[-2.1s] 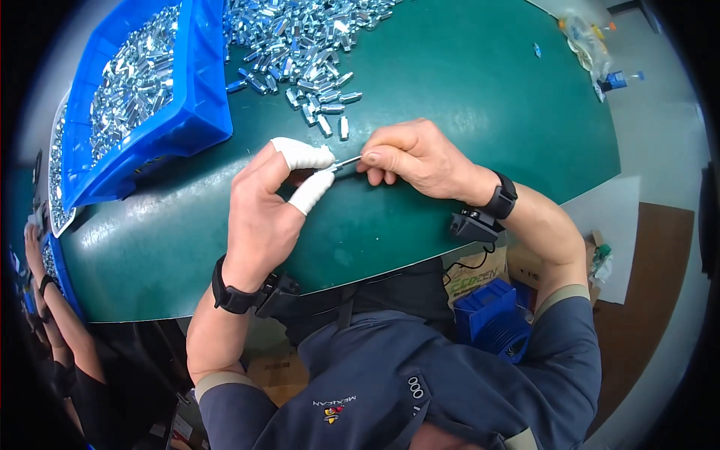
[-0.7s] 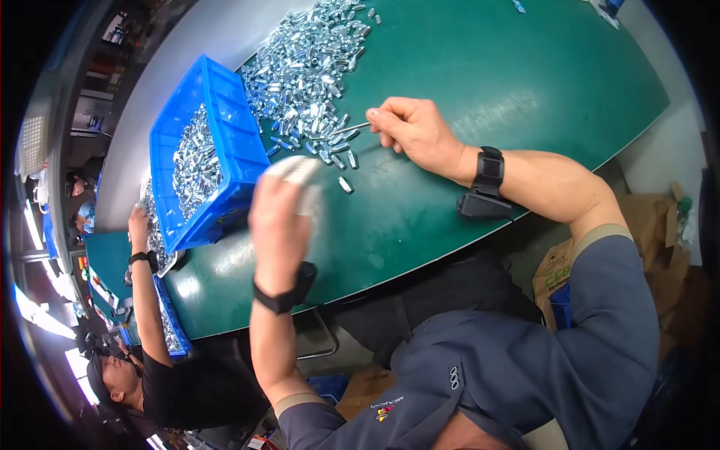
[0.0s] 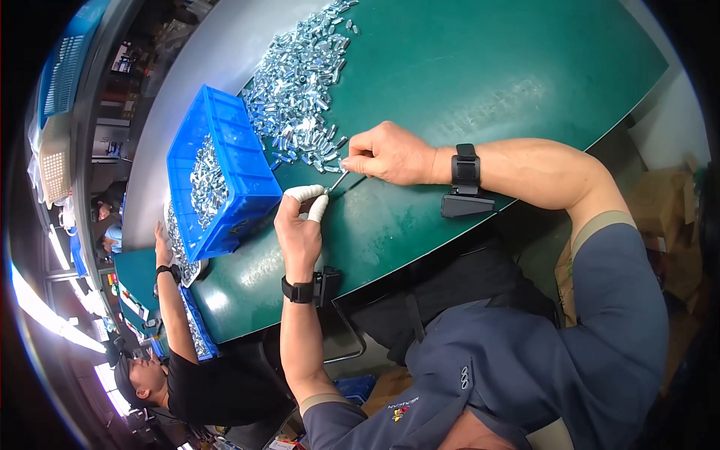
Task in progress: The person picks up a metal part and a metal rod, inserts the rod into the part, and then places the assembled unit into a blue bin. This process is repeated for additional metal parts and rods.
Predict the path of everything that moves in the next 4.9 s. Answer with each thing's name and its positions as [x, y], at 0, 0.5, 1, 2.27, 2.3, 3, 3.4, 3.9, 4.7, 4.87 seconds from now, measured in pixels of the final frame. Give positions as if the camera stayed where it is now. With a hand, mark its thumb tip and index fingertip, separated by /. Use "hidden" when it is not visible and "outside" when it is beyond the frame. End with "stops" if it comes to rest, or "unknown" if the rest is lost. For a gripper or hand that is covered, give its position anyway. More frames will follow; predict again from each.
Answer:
thin metal rod: [339, 181] [349, 165] [364, 166] [336, 147] [338, 147] [336, 164] [353, 166] [342, 146] [338, 161] [336, 166]
small silver metal fitting: [326, 192] [339, 175] [357, 172] hidden hidden hidden hidden hidden hidden hidden
small silver metal fitting: hidden hidden hidden hidden hidden [327, 177] [346, 176] hidden hidden hidden
left hand: [325, 197]/[319, 190] [342, 179]/[337, 172] [353, 173]/[352, 167] [309, 175]/[302, 157] [311, 177]/[304, 159] [330, 185]/[321, 178] [347, 183]/[338, 178] [230, 181]/[217, 173] [307, 187]/[304, 169] [325, 191]/[317, 166]
right hand: [346, 162]/[360, 165] [350, 154]/[364, 165] [360, 157]/[376, 165] [345, 121]/[359, 138] [347, 123]/[361, 140] [342, 143]/[358, 154] [349, 151]/[370, 165] [349, 123]/[367, 147] [339, 143]/[358, 158] [338, 145]/[356, 158]

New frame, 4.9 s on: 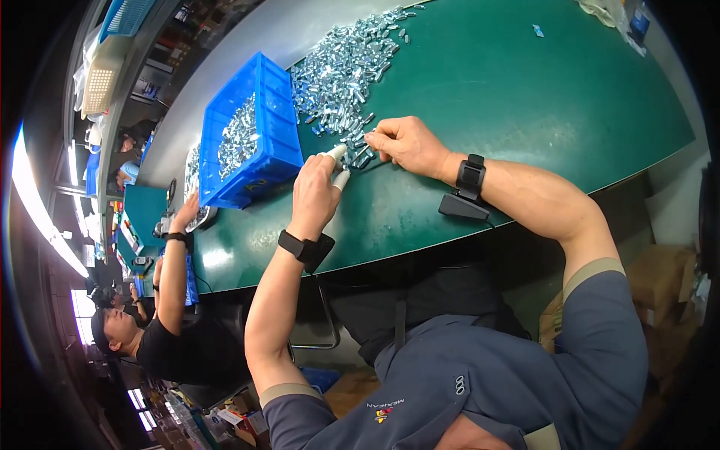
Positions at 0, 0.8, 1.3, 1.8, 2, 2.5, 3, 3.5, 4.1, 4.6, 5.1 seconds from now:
thin metal rod: [360, 154] hidden hidden [363, 138] [360, 156] [364, 163] [370, 126] [363, 152] [364, 154] [366, 127] [361, 141]
small silver metal fitting: [343, 162] [363, 164] [356, 165] hidden hidden hidden hidden hidden hidden hidden hidden
small silver metal fitting: hidden hidden hidden [346, 170] [346, 175] [363, 166] hidden hidden hidden hidden hidden
small silver metal fitting: hidden hidden hidden hidden hidden hidden [343, 158] [348, 162] [362, 162] hidden hidden
left hand: [345, 176]/[343, 151] [364, 180]/[361, 142] [354, 183]/[355, 150] [291, 163]/[289, 141] [340, 185]/[339, 171] [360, 173]/[355, 166] [267, 146]/[259, 135] [344, 172]/[339, 162] [357, 169]/[352, 160] [296, 157]/[292, 146] [335, 162]/[335, 147]
right hand: [366, 136]/[379, 152] [366, 161]/[384, 170] [361, 157]/[375, 167] [371, 123]/[380, 142] [366, 138]/[378, 152] [365, 152]/[380, 163] [378, 116]/[384, 139] [370, 136]/[378, 149] [366, 135]/[376, 153] [372, 116]/[377, 141] [371, 123]/[378, 145]

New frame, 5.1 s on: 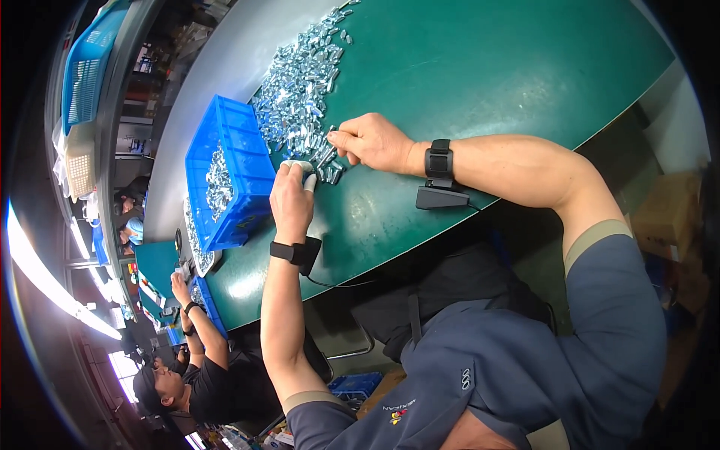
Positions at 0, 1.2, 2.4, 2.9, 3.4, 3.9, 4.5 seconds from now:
thin metal rod: [327, 154] [327, 166] [328, 161] [331, 169] [327, 139] [325, 137] [381, 65]
pile of silver metal fittings: [297, 92] [297, 92] [297, 92] [297, 92] [297, 92] [304, 82] [311, 81]
left hand: [313, 178]/[309, 164] [320, 183]/[313, 176] [323, 184]/[316, 177] [328, 183]/[320, 176] [259, 185]/[253, 179] [284, 111]/[268, 103] [315, 86]/[296, 84]
right hand: [331, 135]/[346, 153] [329, 148]/[345, 160] [332, 147]/[350, 160] [333, 160]/[352, 172] [334, 126]/[349, 150] [338, 125]/[346, 144] [394, 60]/[396, 73]

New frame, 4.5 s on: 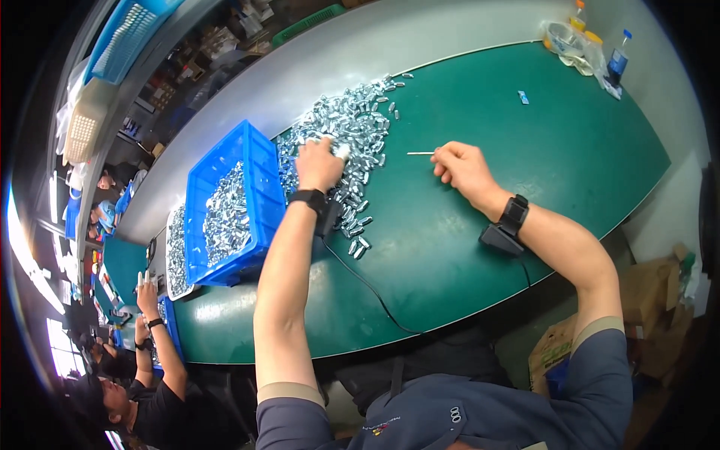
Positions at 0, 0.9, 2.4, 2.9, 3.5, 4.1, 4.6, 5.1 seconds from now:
thin metal rod: [421, 153] [402, 170] [405, 171] [406, 169] hidden hidden hidden hidden
small silver metal fitting: hidden hidden [327, 234] [300, 276] [311, 294] [313, 288] [317, 285] [318, 296]
pile of silver metal fittings: [343, 144] [354, 158] [353, 180] stops
left hand: [344, 150]/[324, 141] [331, 181]/[308, 171] [324, 241]/[323, 223] [311, 279]/[303, 271] [318, 295]/[310, 291] [320, 289]/[312, 285] [322, 287]/[316, 283] [323, 296]/[316, 293]
right hand: [435, 152]/[432, 165] [417, 165]/[414, 179] [417, 165]/[416, 178] [417, 161]/[418, 175] [421, 156]/[421, 169] [427, 153]/[426, 164] [439, 169]/[439, 181] [420, 187]/[420, 198]

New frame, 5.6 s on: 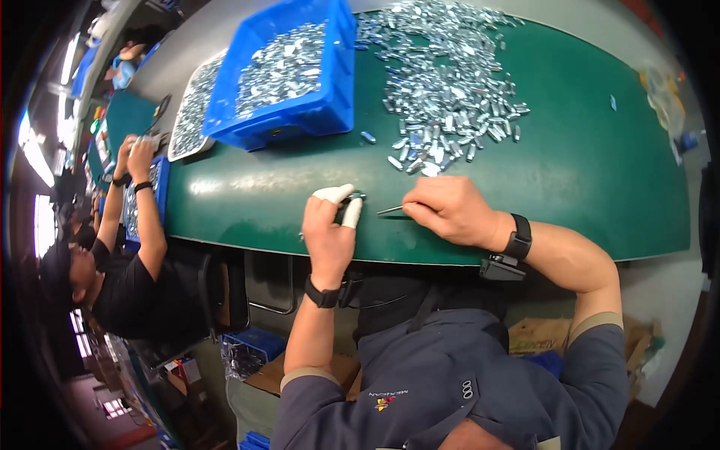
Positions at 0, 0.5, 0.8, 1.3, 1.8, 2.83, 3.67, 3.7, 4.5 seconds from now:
thin metal rod: [391, 209] [389, 204] [392, 209] [399, 218] [392, 202] [392, 196] [395, 197] [395, 198] [393, 188]
small silver metal fitting: [357, 196] [363, 207] [372, 214] [383, 221] [293, 136] hidden hidden hidden hidden
left hand: [356, 202]/[351, 188] [360, 215]/[352, 199] [370, 223]/[362, 207] [380, 228]/[374, 213] [293, 146]/[284, 133] [260, 89]/[246, 81] [283, 78]/[280, 71] [280, 84]/[277, 78] [358, 155]/[368, 137]
right hand: [411, 199]/[413, 200] [413, 196]/[410, 201] [412, 197]/[407, 209] [413, 207]/[417, 226] [414, 192]/[413, 212] [412, 186]/[414, 206] [416, 195]/[415, 212] [416, 194]/[416, 212] [416, 178]/[411, 199]

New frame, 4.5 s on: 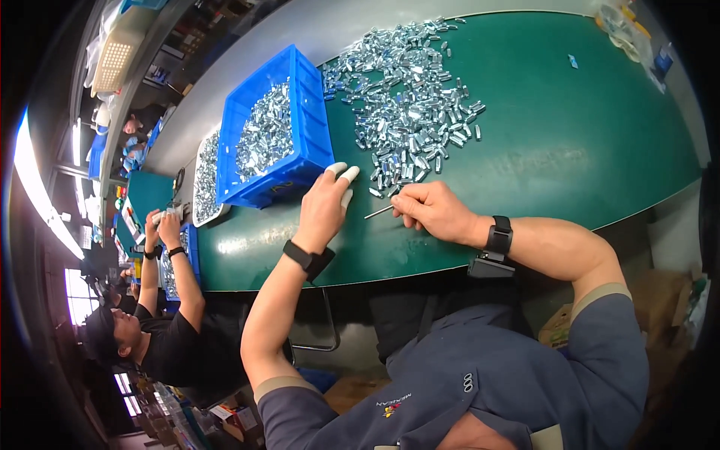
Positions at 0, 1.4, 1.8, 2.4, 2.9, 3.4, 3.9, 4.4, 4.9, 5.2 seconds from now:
thin metal rod: [379, 211] [393, 207] [400, 210] [411, 202] [415, 211] [393, 206] [403, 210] [395, 203] [405, 211] [416, 211]
small bluish metal fitting: hidden [379, 212] [385, 211] [403, 206] [403, 213] hidden hidden hidden hidden hidden
small silver metal fitting: hidden hidden hidden hidden hidden hidden [384, 204] [377, 211] [393, 218] [406, 217]
left hand: [349, 190]/[353, 172] [374, 219]/[368, 207] [380, 217]/[375, 207] [398, 211]/[395, 203] [401, 220]/[398, 211] [272, 153]/[260, 140] [379, 209]/[380, 195] [375, 220]/[370, 212] [389, 224]/[383, 217] [401, 224]/[395, 216]
right hand: [396, 199]/[399, 217] [407, 196]/[409, 212] [408, 208]/[413, 221] [414, 197]/[420, 205] [425, 206]/[433, 217] [411, 196]/[420, 210] [417, 204]/[425, 215] [412, 196]/[416, 202] [415, 206]/[421, 212] [419, 205]/[428, 215]

